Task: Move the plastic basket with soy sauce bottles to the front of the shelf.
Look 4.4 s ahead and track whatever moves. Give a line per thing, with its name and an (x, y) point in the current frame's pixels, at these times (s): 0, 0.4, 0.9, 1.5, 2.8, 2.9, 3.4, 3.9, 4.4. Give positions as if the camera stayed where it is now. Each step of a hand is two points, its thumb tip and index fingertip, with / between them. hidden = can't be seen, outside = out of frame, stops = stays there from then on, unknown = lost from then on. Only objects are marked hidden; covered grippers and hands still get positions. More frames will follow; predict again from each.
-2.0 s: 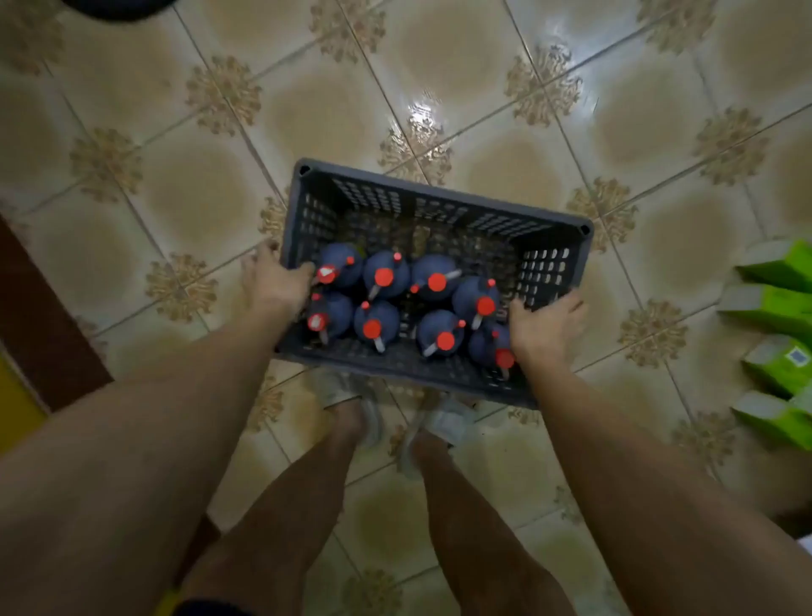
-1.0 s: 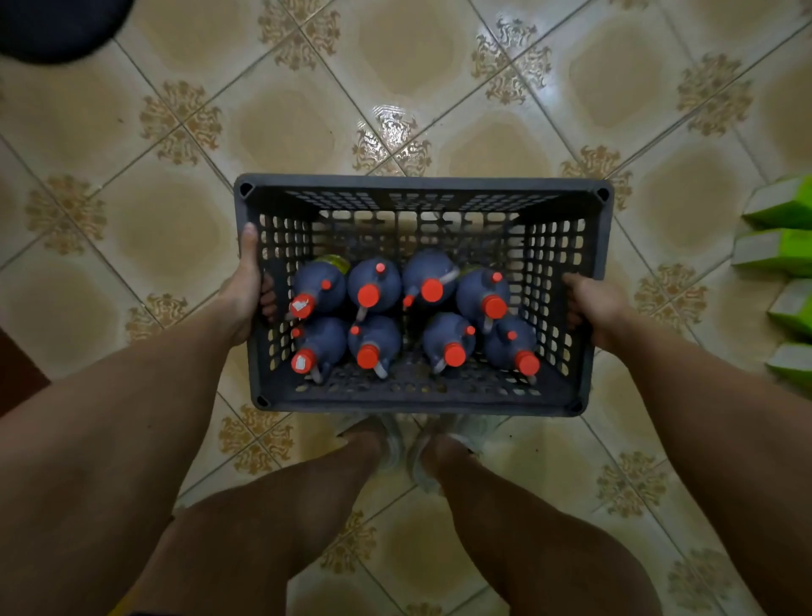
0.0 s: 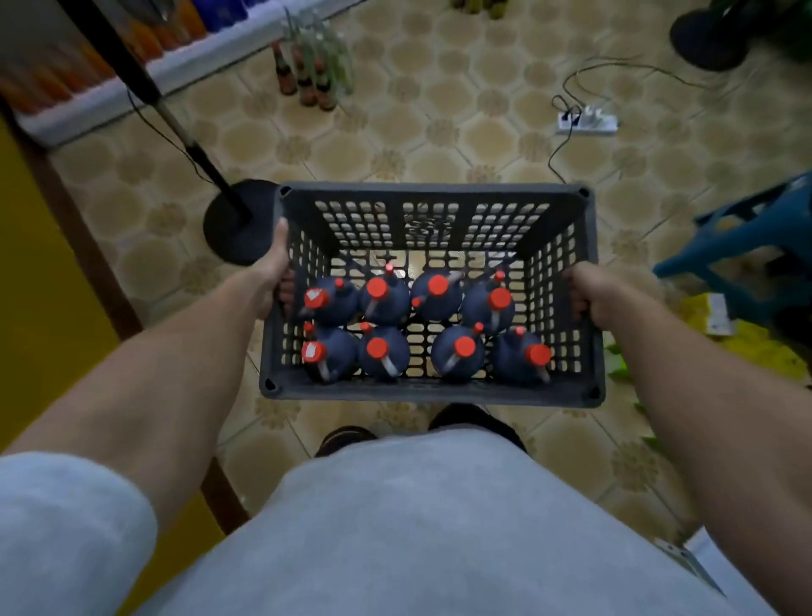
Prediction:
dark gray plastic basket: (433, 292) (442, 237) (443, 136) (431, 41) outside outside outside (392, 8) (387, 8)
left hand: (288, 215)/(286, 270) (322, 132)/(320, 183) (326, 12)/(322, 57) outside outside outside outside outside outside
right hand: (566, 281)/(569, 282) (566, 205)/(572, 201) (556, 85)/(558, 74) outside outside outside outside outside outside

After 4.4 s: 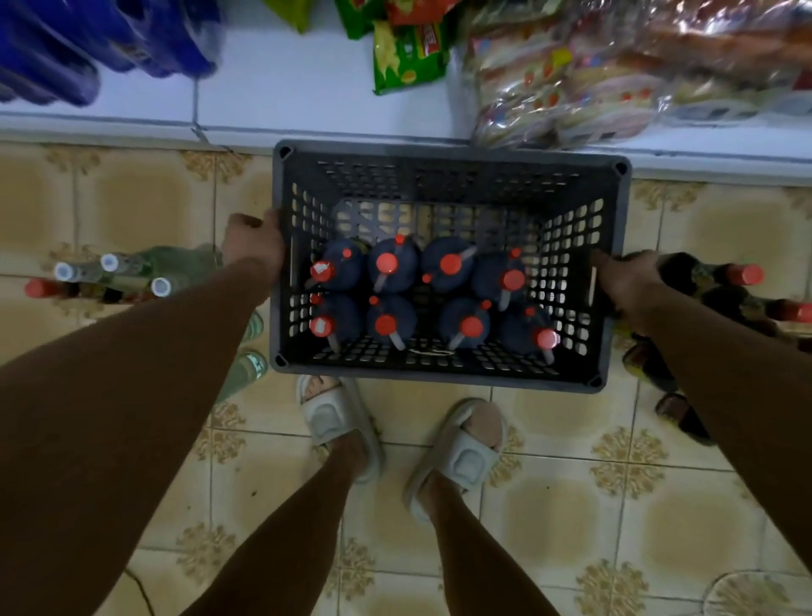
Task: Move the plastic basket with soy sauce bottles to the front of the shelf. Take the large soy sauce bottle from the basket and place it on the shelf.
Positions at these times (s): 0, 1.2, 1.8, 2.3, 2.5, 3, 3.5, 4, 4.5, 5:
left hand: (271, 210)/(271, 231) (411, 329)/(418, 324) (395, 349)/(392, 357) unknown
right hand: (592, 254)/(613, 267) (444, 329)/(430, 328) (457, 361)/(463, 362) unknown

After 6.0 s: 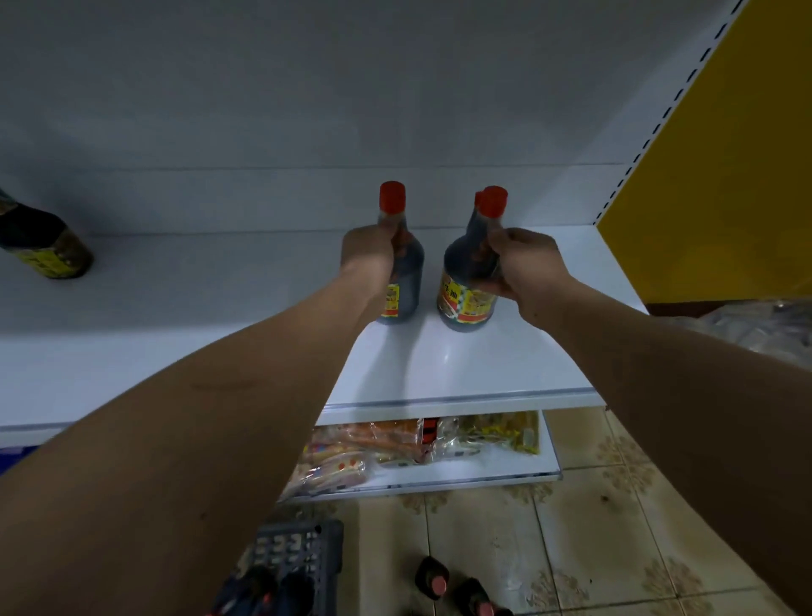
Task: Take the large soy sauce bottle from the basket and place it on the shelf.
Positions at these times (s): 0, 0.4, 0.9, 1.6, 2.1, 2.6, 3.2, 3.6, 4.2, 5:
large red-capped soy sauce bottle: (398, 264) (415, 237) (413, 219) (410, 220) (406, 213) stops
large red-capped soy sauce bottle: (471, 269) (469, 237) (475, 218) stops
large red-capped soy sauce bottle: (280, 607) (280, 607) (280, 607) (280, 607) (280, 607) (280, 607) (280, 607) (280, 607) (280, 607) outside
left hand: (400, 220)/(406, 238) (417, 186)/(426, 207) (414, 169)/(430, 185) (423, 164)/(395, 196) (404, 270)/(367, 295) unknown
right hand: (487, 223)/(480, 246) (483, 183)/(471, 213) (489, 168)/(479, 191) (492, 179)/(502, 201) (536, 272)/(511, 274) unknown

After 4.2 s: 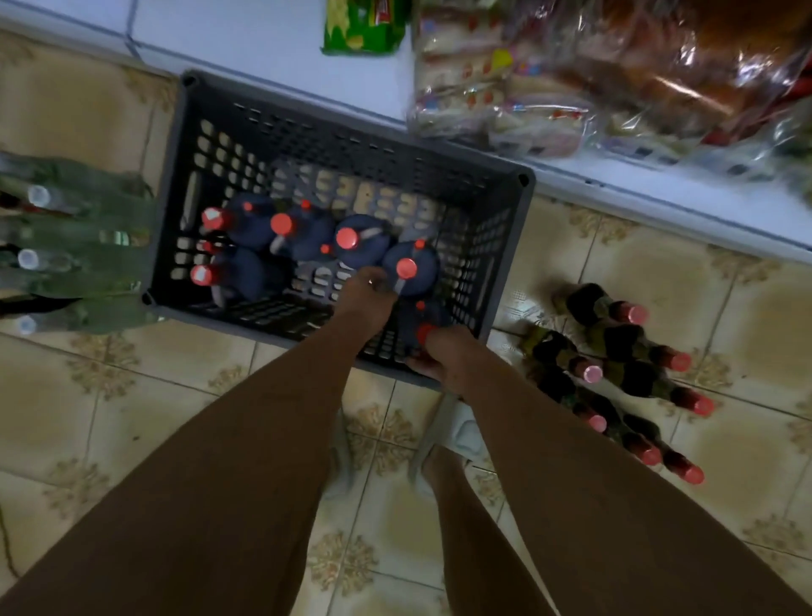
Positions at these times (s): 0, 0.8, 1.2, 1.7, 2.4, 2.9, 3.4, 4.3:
large red-capped soy sauce bottle: (411, 267) (404, 265) (393, 258) (532, 63) hidden hidden hidden hidden
large red-capped soy sauce bottle: (422, 326) (433, 318) (465, 313) (629, 224) hidden hidden hidden hidden
left hand: (389, 295)/(384, 293) (400, 296)/(398, 302) (399, 265)/(380, 278) outside unknown
right hand: (415, 335)/(413, 332) (440, 357)/(434, 350) (478, 357)/(476, 340) (797, 205)/(730, 188) unknown

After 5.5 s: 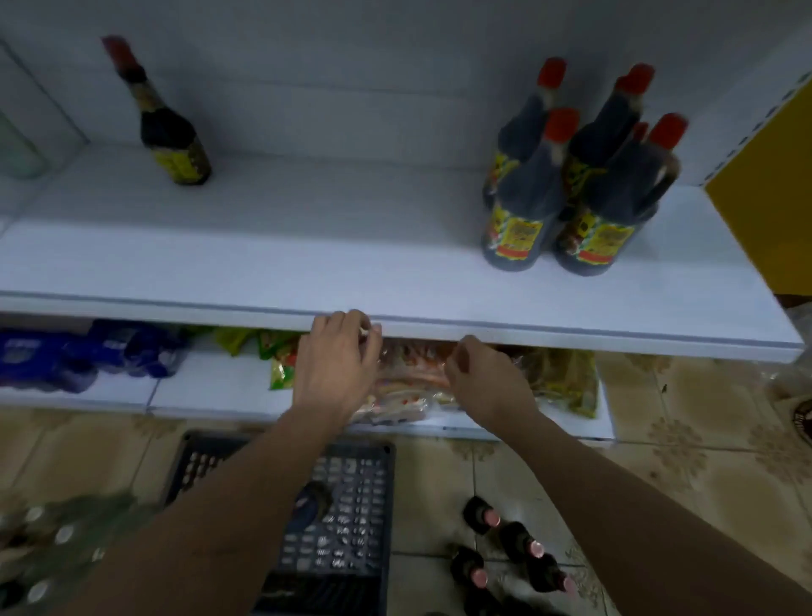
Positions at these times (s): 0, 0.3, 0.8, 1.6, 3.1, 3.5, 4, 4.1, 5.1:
large red-capped soy sauce bottle: (246, 521) (246, 521) (246, 521) (248, 512) outside hidden hidden hidden outside
large red-capped soy sauce bottle: (308, 504) (308, 504) (308, 504) (304, 505) outside hidden hidden hidden outside
left hand: (370, 330)/(364, 336) (278, 428)/(271, 422) (221, 578)/(227, 579) (245, 541)/(244, 531) outside unknown
right hand: (441, 361)/(447, 365) (332, 425)/(346, 410) (269, 519)/(275, 523) (305, 525)/(303, 492) outside unknown

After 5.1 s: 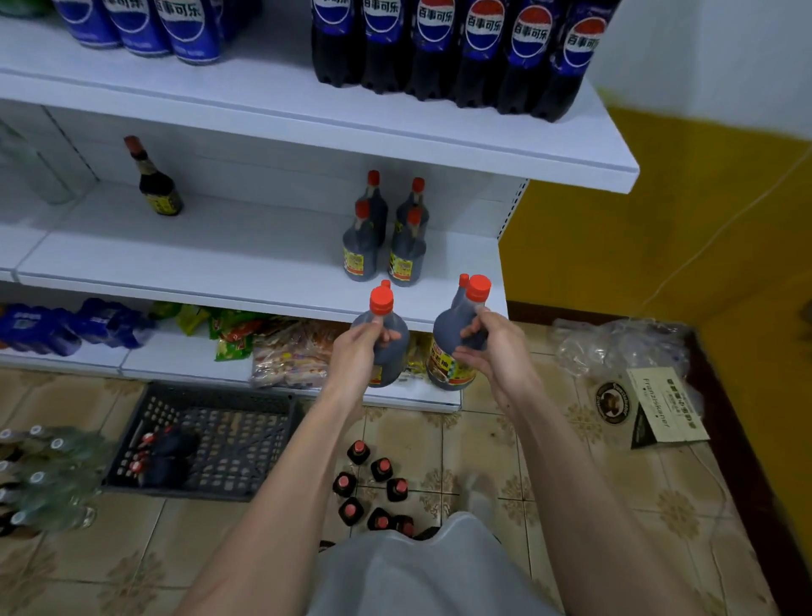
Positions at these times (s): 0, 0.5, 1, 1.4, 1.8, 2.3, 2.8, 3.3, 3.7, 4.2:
large red-capped soy sauce bottle: (382, 340) (436, 286) (450, 266) (450, 257) stops
large red-capped soy sauce bottle: (457, 339) (472, 264) (461, 232) (454, 219) stops
left hand: (378, 318)/(401, 339) (438, 266)/(449, 279) (453, 247)/(463, 258) (453, 235)/(463, 249) (454, 237)/(462, 246) (449, 242)/(442, 255) (415, 250)/(396, 253) (407, 275)/(386, 257) (277, 395)/(251, 371) outside
right hand: (481, 309)/(470, 331) (480, 248)/(474, 256) (463, 215)/(456, 227) (454, 205)/(447, 218) (454, 200)/(451, 213) (477, 214)/(479, 219) (424, 259)/(438, 246) (422, 282)/(436, 264) (307, 396)/(323, 363) (20, 572)/(78, 512)

